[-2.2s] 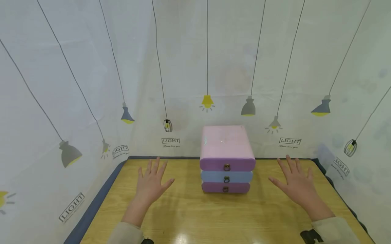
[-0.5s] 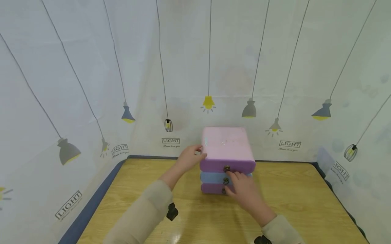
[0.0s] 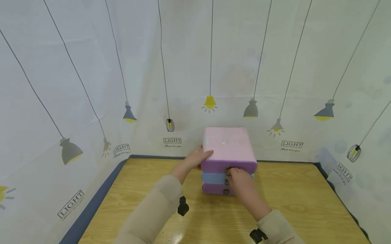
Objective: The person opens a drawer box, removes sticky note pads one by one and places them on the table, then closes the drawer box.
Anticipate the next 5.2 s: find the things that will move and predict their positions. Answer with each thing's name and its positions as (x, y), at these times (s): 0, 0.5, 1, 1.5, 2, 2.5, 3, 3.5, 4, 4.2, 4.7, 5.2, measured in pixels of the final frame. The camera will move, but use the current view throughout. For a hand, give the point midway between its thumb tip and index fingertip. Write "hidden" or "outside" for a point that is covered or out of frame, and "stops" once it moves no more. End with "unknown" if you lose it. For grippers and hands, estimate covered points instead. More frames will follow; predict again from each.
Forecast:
purple drawer: (229, 166) (228, 167) (230, 173) (230, 176) (231, 181) (231, 183) stops
left hand: (209, 146) (210, 148) (212, 155) stops
right hand: (227, 174) (226, 176) (228, 184) (228, 187) (229, 193) (230, 195) (232, 199) (231, 204) (238, 190) (241, 183) (239, 176) (234, 178)

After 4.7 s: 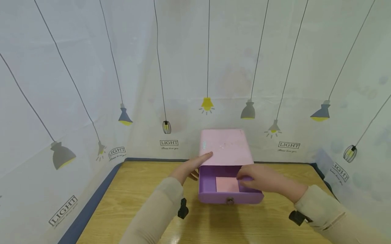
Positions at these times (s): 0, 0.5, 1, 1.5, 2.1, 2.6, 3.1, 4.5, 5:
pink sticky note pad: (227, 184) (227, 184) (227, 186) (228, 184) (228, 184) (232, 181) (242, 171) (273, 163) (270, 170)
right hand: (237, 178) (232, 180) (231, 180) (234, 179) (236, 179) (235, 173) (245, 167) (270, 160) (269, 166)

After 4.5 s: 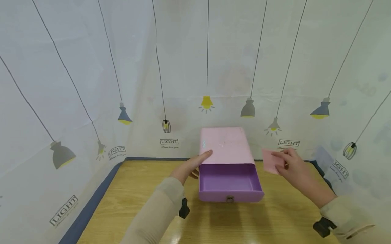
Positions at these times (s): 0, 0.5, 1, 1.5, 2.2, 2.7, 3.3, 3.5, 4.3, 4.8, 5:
pink sticky note pad: (273, 161) (271, 168) (269, 176) (270, 184) (268, 184) (265, 180) stops
right hand: (271, 158) (269, 165) (265, 173) (269, 181) (267, 183) (264, 180) (266, 180) (265, 180) (259, 184) stops

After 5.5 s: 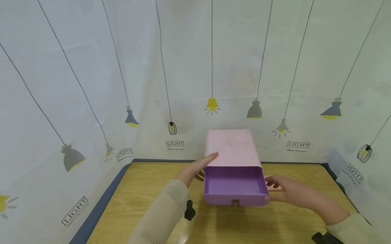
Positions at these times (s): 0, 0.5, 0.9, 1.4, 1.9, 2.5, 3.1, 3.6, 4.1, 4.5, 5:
purple drawer: (236, 188) (234, 183) (233, 178) (233, 173) stops
left hand: (214, 156) (214, 155) (215, 155) (215, 155) (212, 154) (219, 147) (222, 155) stops
right hand: (260, 186) (260, 185) (259, 179) (257, 173) (256, 170) (254, 171) (237, 190) (230, 191) (230, 189) (230, 189) (231, 193)

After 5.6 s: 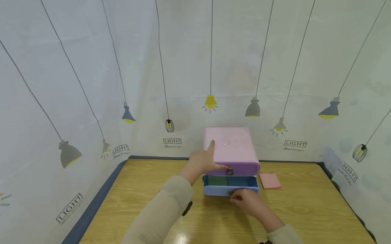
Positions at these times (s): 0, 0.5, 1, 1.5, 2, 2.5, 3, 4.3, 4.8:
blue drawer: (231, 186) (231, 189) (232, 192) (232, 193) stops
blue sticky note pad: (238, 182) (238, 182) (238, 182) (238, 182) (238, 182) (238, 182) (238, 182) (242, 201) (244, 202)
right hand: (230, 198) (230, 204) (232, 210) (233, 213) (234, 217) (236, 216) (242, 196) (242, 195) (245, 195)

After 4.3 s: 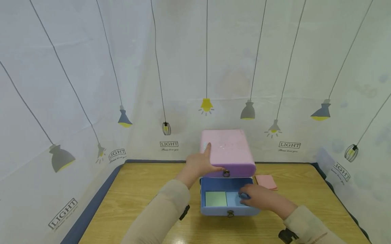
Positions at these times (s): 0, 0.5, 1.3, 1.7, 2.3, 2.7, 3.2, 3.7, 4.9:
blue sticky note pad: (236, 199) (238, 199) (238, 197) (245, 189) (264, 188) (275, 186) (281, 197) (283, 205) (290, 195)
right hand: (238, 196) (242, 196) (241, 192) (247, 185) (262, 187) (274, 185) (280, 193) (283, 203) (288, 196)

